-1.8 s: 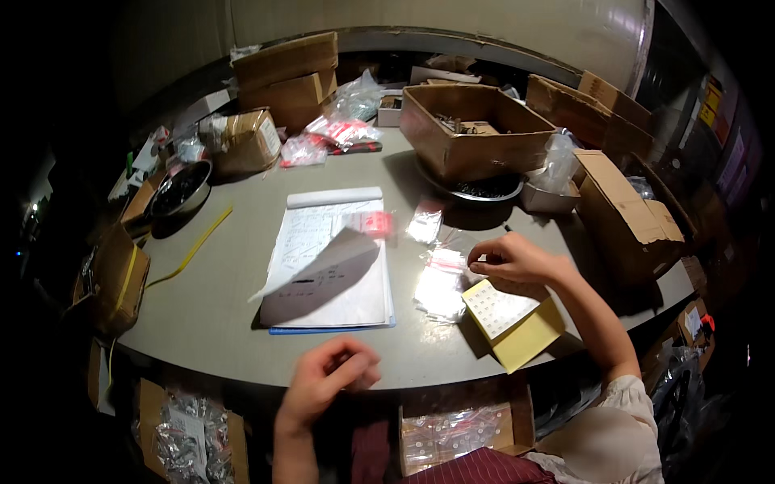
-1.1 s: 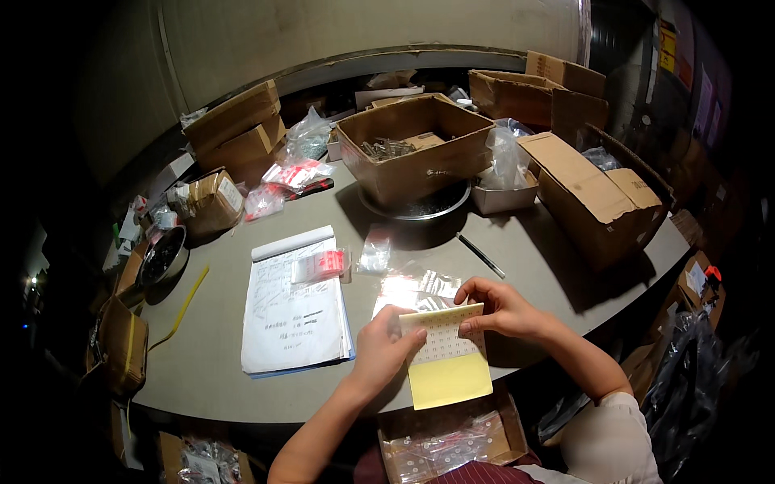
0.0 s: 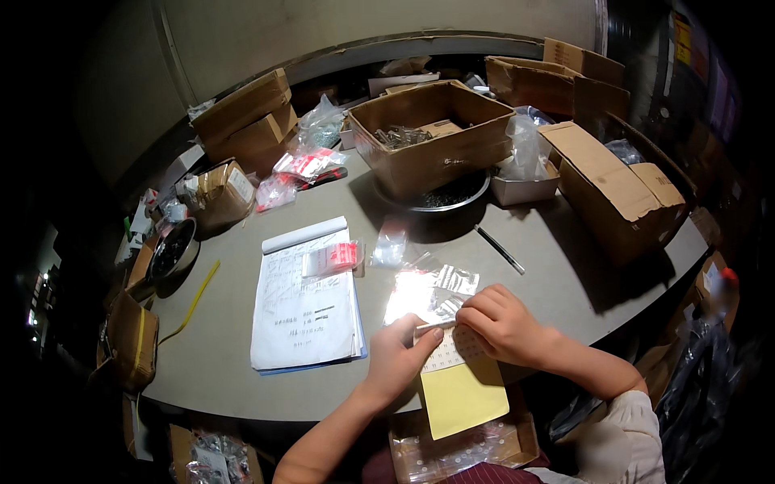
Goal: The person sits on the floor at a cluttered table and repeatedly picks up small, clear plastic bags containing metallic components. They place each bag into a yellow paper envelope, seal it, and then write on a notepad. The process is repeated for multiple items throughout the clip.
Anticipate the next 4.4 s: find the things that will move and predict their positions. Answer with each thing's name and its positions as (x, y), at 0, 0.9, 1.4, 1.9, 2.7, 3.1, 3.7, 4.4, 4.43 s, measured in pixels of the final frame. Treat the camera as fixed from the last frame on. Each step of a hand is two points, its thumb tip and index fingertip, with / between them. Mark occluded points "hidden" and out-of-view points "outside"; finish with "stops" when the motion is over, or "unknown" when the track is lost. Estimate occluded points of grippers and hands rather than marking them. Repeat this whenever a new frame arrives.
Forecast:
yellow-backed sheet of small stickers: (460, 378) (493, 397) (495, 394) (334, 406) (433, 406) (446, 409) (455, 386) (480, 409) (479, 410)
small clear zip bag: hidden (444, 278) (452, 304) (456, 389) hidden hidden hidden hidden hidden
left hand: (438, 334)/(431, 338) (471, 369)/(462, 359) (468, 377)/(464, 362) (287, 382)/(287, 369) (417, 381)/(412, 381) (416, 363)/(415, 377) (442, 335)/(434, 328) (469, 375)/(461, 370) (469, 375)/(462, 370)
right hand: (468, 327)/(465, 319) (456, 284)/(464, 272) (455, 314)/(450, 287) (487, 403)/(465, 384) (445, 373)/(440, 359) (456, 374)/(439, 350) (489, 321)/(487, 310) (507, 317)/(520, 301) (505, 318)/(517, 302)

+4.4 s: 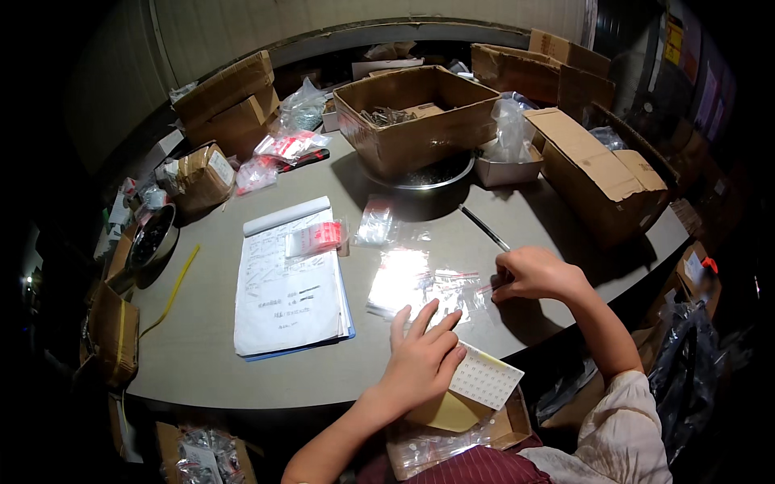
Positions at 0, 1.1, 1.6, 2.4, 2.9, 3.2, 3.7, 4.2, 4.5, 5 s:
yellow-backed sheet of small stickers: (471, 388) (423, 372) (428, 370) (443, 378) (451, 386) (458, 389) (453, 387) (411, 391) (417, 391) (408, 394)
small clear zip bag: (480, 299) (485, 407) hidden hidden hidden hidden hidden hidden hidden hidden
small clear zip bag: hidden hidden hidden hidden (453, 286) (458, 288) (469, 282) (475, 393) hidden hidden
left hand: (459, 353)/(451, 349) (381, 344)/(385, 348) (414, 342)/(412, 334) (430, 351)/(428, 338) (442, 360)/(434, 345) (453, 359)/(447, 341) (445, 364)/(447, 334) (389, 376)/(392, 364) (392, 373)/(394, 369) (382, 358)/(390, 359)
right hand: (492, 296)/(503, 281) (493, 378)/(494, 358) (465, 343)/(458, 323) (475, 314)/(471, 307) (461, 306)/(470, 291) (470, 294)/(472, 277) (472, 280)/(476, 256) (482, 381)/(476, 364) (463, 361)/(463, 346) (465, 341)/(467, 334)

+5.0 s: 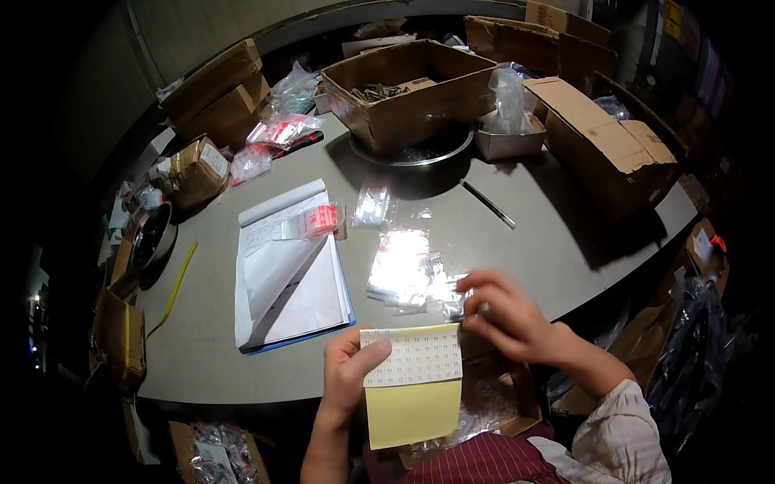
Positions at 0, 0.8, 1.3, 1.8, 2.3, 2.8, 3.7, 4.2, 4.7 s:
yellow-backed sheet of small stickers: (413, 382) (389, 383) (436, 376) (431, 381) (447, 377) (450, 383) (449, 391) (434, 416) (427, 427)
small clear zip bag: (454, 296) (483, 379) hidden hidden hidden hidden hidden hidden hidden
small clear zip bag: hidden (432, 277) (432, 277) (432, 277) (435, 279) (426, 284) (443, 314) (455, 364) (450, 368)
left hand: (384, 345)/(393, 346) (349, 347)/(356, 342) (412, 338)/(410, 338) (411, 326)/(409, 330) (428, 335)/(426, 326) (434, 342)/(430, 336) (439, 351)/(435, 350) (426, 390)/(425, 387) (429, 393)/(427, 390)
right hand: (471, 324)/(473, 317) (487, 365)/(482, 350) (430, 341)/(428, 324) (444, 347)/(429, 334) (450, 268)/(457, 255) (440, 280)/(436, 268) (473, 327)/(465, 314) (473, 354)/(467, 340) (473, 369)/(465, 354)

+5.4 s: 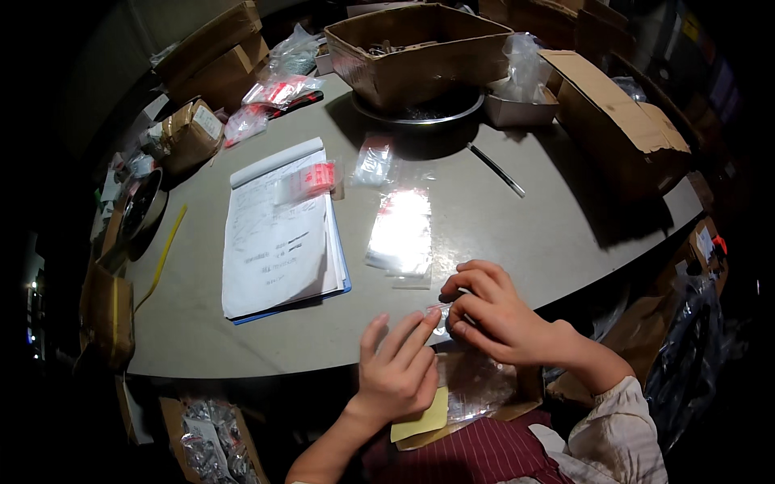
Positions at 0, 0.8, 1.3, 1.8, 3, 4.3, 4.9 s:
yellow-backed sheet of small stickers: (426, 410) (408, 362) (437, 357) (433, 350) (406, 346) (434, 338) (434, 348)
small clear zip bag: hidden hidden hidden (412, 238) (491, 348) hidden hidden
left hand: (429, 359)/(425, 356) (362, 330)/(376, 323) (409, 310)/(414, 300) (394, 299)/(401, 302) (357, 293)/(372, 297) (411, 302)/(409, 294) (410, 297)/(408, 295)
right hand: (459, 328)/(462, 319) (478, 331)/(471, 307) (430, 310)/(429, 293) (443, 260)/(422, 234) (500, 338)/(497, 319) (464, 292)/(461, 275) (464, 296)/(455, 279)

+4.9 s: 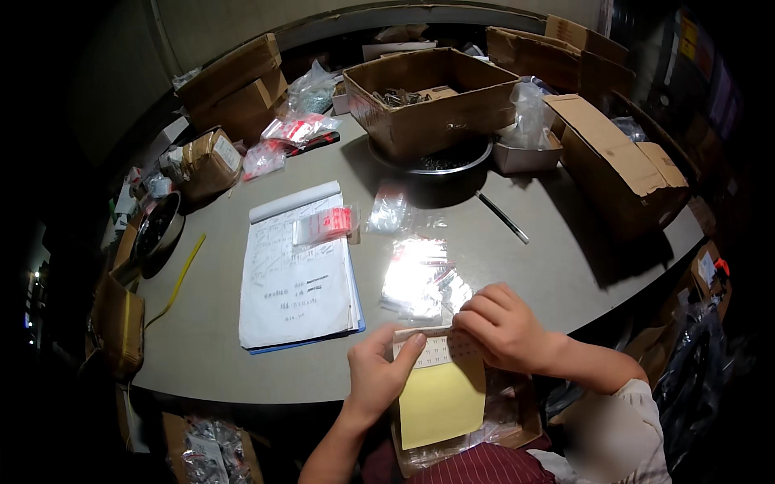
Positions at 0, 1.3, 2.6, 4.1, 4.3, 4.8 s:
yellow-backed sheet of small stickers: (441, 385) (459, 390) (442, 390) (483, 389) stops
small clear zip bag: (457, 294) (438, 292) hidden hidden hidden hidden
left hand: (420, 338)/(418, 336) (449, 360)/(439, 350) (417, 356)/(415, 351) (464, 350)/(458, 344) stops
right hand: (469, 337)/(462, 322) (449, 284)/(447, 274) (468, 361)/(454, 339) (472, 291)/(484, 276) (485, 293)/(493, 274) (470, 280)/(472, 264)

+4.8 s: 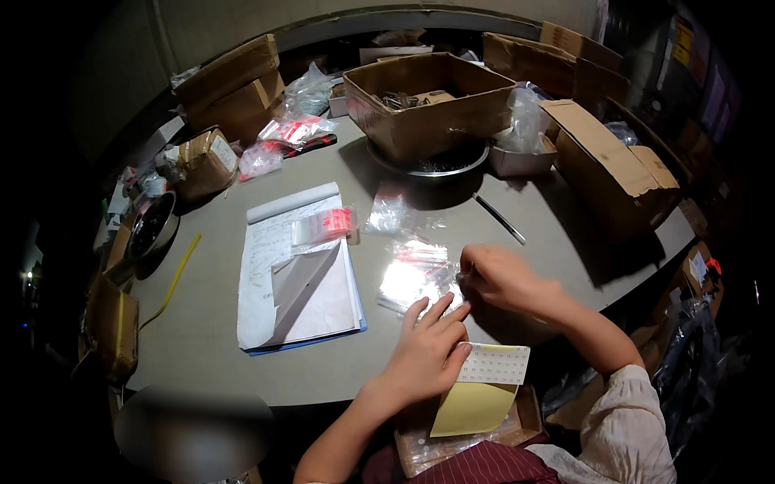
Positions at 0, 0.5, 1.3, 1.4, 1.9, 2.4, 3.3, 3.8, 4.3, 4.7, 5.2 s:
yellow-backed sheet of small stickers: (482, 387) (435, 401) (445, 381) (444, 381) (444, 384) (443, 383) (442, 388) (441, 387) (426, 388) (454, 375) (469, 373)
small clear zip bag: (455, 290) (473, 351) hidden hidden hidden hidden hidden hidden hidden hidden hidden
small clear zip bag: hidden (456, 296) (456, 296) (456, 296) (456, 296) (456, 296) (442, 282) (495, 286) (482, 396) hidden hidden
left hand: (464, 349)/(458, 344) (400, 377)/(397, 372) (417, 342)/(413, 328) (431, 340)/(428, 326) (439, 330)/(434, 330) (441, 338)/(440, 335) (448, 338)/(452, 321) (446, 338)/(445, 329) (426, 339)/(424, 330) (438, 333)/(435, 322) (432, 329)/(424, 324)
right hand: (467, 280)/(469, 265) (489, 357)/(486, 341) (467, 337)/(466, 316) (464, 336)/(463, 319) (472, 339)/(464, 327) (465, 297)/(466, 287) (456, 281)/(455, 270) (492, 296)/(499, 278) (497, 401)/(486, 391) (475, 334)/(473, 319) (465, 327)/(460, 311)

